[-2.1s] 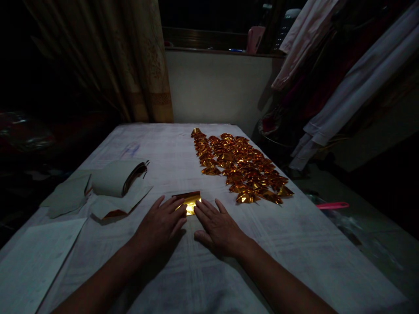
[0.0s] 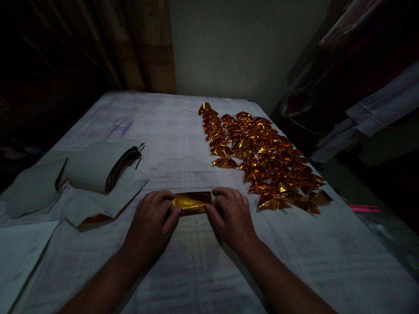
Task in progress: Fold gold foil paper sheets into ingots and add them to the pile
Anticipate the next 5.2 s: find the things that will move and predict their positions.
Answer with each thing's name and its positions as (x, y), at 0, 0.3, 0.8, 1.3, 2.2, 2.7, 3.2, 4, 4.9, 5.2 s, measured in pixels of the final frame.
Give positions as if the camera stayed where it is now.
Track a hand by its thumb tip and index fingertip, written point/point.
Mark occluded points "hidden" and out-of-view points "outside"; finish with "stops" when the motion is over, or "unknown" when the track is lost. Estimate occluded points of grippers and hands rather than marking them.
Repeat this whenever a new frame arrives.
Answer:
gold foil paper sheet: (192, 203) (192, 203) (193, 203) (196, 202) (191, 204) (192, 200) (191, 203) (191, 203) (191, 218) (195, 216)
left hand: (179, 207)/(174, 217) (180, 207)/(174, 217) (180, 207)/(175, 216) (189, 214)/(200, 210) (155, 220)/(179, 212) (164, 222)/(182, 210) (175, 224)/(185, 214) (177, 234)/(182, 218) (183, 233)/(181, 219) (181, 226)/(179, 225)
right hand: (209, 204)/(212, 210) (209, 203)/(211, 210) (208, 203)/(212, 211) (208, 204)/(207, 205) (209, 203)/(208, 206) (180, 240)/(178, 212) (199, 236)/(201, 205) (201, 233)/(200, 207) (210, 204)/(207, 205) (212, 203)/(210, 206)

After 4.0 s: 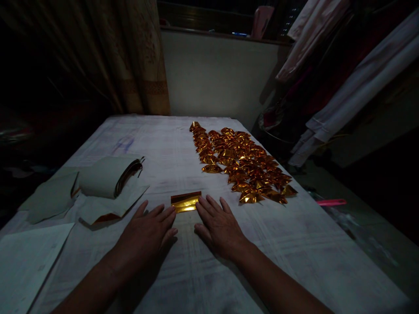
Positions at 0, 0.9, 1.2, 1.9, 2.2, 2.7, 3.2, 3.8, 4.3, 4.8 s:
gold foil paper sheet: (186, 202) (186, 214) (189, 212) (176, 238) (174, 240) (190, 204) (181, 216) (183, 213) stops
left hand: (175, 227)/(178, 216) (179, 226)/(178, 215) (178, 220)/(177, 221) (180, 214)/(178, 189) (178, 214)/(180, 189) (188, 223)/(189, 204) (171, 231)/(179, 228) (173, 230)/(176, 231) (174, 223)/(168, 230) (171, 222)/(170, 214)
right hand: (195, 226)/(193, 205) (201, 202)/(199, 203) (203, 200)/(201, 203) (194, 213)/(185, 199) (180, 222)/(175, 222) (195, 199)/(195, 198) (191, 221)/(188, 219) (199, 222)/(196, 221) (198, 216)/(201, 219) (200, 214)/(200, 208)

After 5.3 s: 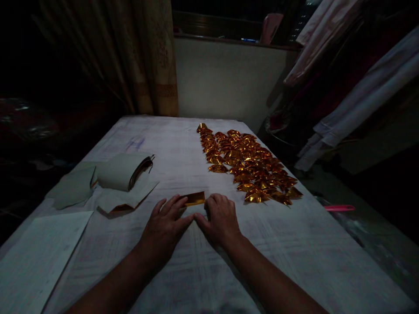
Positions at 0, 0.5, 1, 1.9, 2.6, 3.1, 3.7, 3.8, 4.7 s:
gold foil paper sheet: (193, 203) (190, 207) (191, 204) (190, 206) (191, 201) (192, 212) (196, 210) (197, 210) (193, 209)
left hand: (184, 221)/(195, 216) (161, 228)/(175, 222) (181, 215)/(178, 202) (179, 218)/(177, 214) (178, 215)/(181, 207) (180, 208)/(175, 197) (194, 235)/(198, 213) (193, 234)/(196, 212) (188, 222)/(190, 214)
right hand: (198, 212)/(205, 209) (207, 209)/(207, 209) (211, 207)/(205, 204) (206, 215)/(203, 204) (210, 211)/(205, 206) (209, 208)/(210, 191) (212, 202)/(211, 189) (211, 204)/(207, 196) (198, 216)/(196, 211)

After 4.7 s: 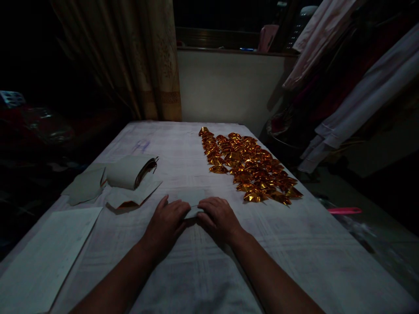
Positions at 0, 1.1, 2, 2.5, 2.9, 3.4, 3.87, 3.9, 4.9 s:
left hand: (189, 219)/(190, 211) (186, 215)/(194, 207) (198, 230)/(202, 208) (198, 231)/(203, 209) (197, 229)/(202, 209) (196, 229)/(201, 212) (192, 229)/(198, 213) (191, 229)/(196, 213) (176, 229)/(184, 214)
right hand: (199, 214)/(196, 209) (203, 201)/(204, 205) (203, 202)/(205, 206) (205, 202)/(204, 198) (203, 203)/(204, 205) (206, 206)/(204, 206) (205, 205)/(202, 203) (205, 205)/(202, 203) (185, 232)/(185, 208)

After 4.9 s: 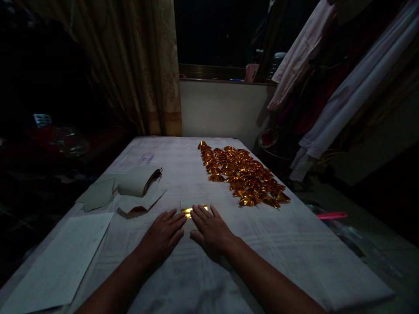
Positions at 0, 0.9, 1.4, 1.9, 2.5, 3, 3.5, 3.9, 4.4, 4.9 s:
gold foil paper sheet: (191, 212) (196, 211) (194, 212) (200, 210) (201, 209) (199, 207) stops
left hand: (181, 231)/(188, 218) (201, 231)/(203, 214) (183, 233)/(188, 216) (197, 234)/(200, 216) (193, 215)/(196, 214) (196, 215)/(196, 213) (193, 212)/(194, 215) stops
right hand: (189, 233)/(189, 213) (199, 230)/(200, 209) (200, 229)/(200, 210) (199, 230)/(197, 211) (205, 218)/(203, 206) (202, 214)/(200, 214) stops

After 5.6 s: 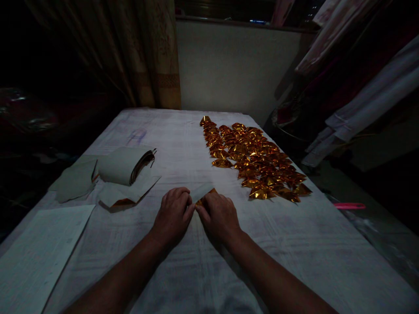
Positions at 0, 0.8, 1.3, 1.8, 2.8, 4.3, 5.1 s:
gold foil paper sheet: (198, 195) (201, 197) (200, 197) (201, 199) (199, 197) (200, 200) (196, 206)
left hand: (192, 204)/(191, 207) (194, 210)/(204, 205) (190, 216)/(196, 199) (193, 217)/(203, 201) (188, 217)/(195, 204) (195, 210)/(193, 204) (190, 221)/(198, 208)
right hand: (199, 205)/(203, 207) (207, 208)/(205, 208) (207, 208)/(205, 208) (207, 207)/(204, 208) (208, 207)/(205, 209) (210, 208)/(204, 200) (204, 212)/(201, 208)

